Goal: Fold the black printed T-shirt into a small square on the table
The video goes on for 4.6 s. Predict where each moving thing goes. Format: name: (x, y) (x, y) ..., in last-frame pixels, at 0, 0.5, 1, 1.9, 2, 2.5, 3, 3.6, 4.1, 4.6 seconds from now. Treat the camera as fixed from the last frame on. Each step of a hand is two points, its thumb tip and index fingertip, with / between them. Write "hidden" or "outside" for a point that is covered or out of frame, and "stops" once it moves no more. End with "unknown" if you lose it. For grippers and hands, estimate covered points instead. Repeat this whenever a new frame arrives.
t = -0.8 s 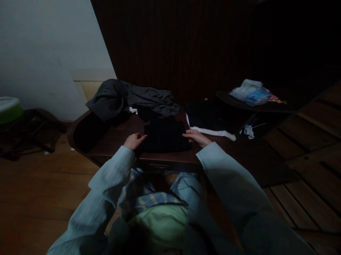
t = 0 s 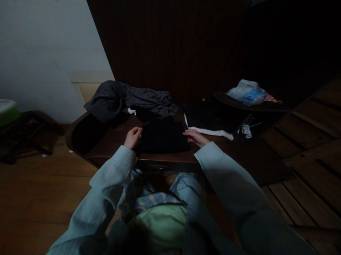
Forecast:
black printed T-shirt: (163, 136) (163, 136) (164, 136) (164, 136) (164, 135) (163, 136) (164, 136) (159, 131) (161, 130) (149, 119)
left hand: (144, 128)/(143, 134) (145, 138)/(143, 140) (143, 136)/(135, 141) (145, 140)/(143, 139) (144, 137)/(139, 139) (141, 129)/(141, 134) (149, 126)/(150, 119) (146, 129)/(142, 122) (138, 125)/(139, 125) (110, 124)/(120, 123)
right hand: (181, 134)/(184, 135) (183, 137)/(185, 138) (184, 131)/(188, 134) (184, 143)/(181, 138) (184, 141)/(181, 136) (182, 132)/(182, 132) (179, 124)/(176, 119) (165, 143)/(165, 129) (158, 140)/(157, 136) (166, 108)/(162, 107)

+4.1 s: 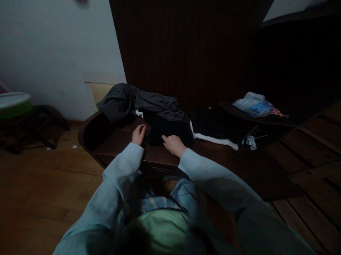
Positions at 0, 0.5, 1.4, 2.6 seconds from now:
black printed T-shirt: (167, 133) (157, 122) (164, 136) (162, 139)
left hand: (145, 127)/(146, 126) (119, 124)/(128, 124) (156, 143)/(155, 145) (144, 142)/(145, 135)
right hand: (164, 143)/(163, 139) (174, 113)/(171, 112) (183, 135)/(183, 128) (184, 144)/(181, 139)

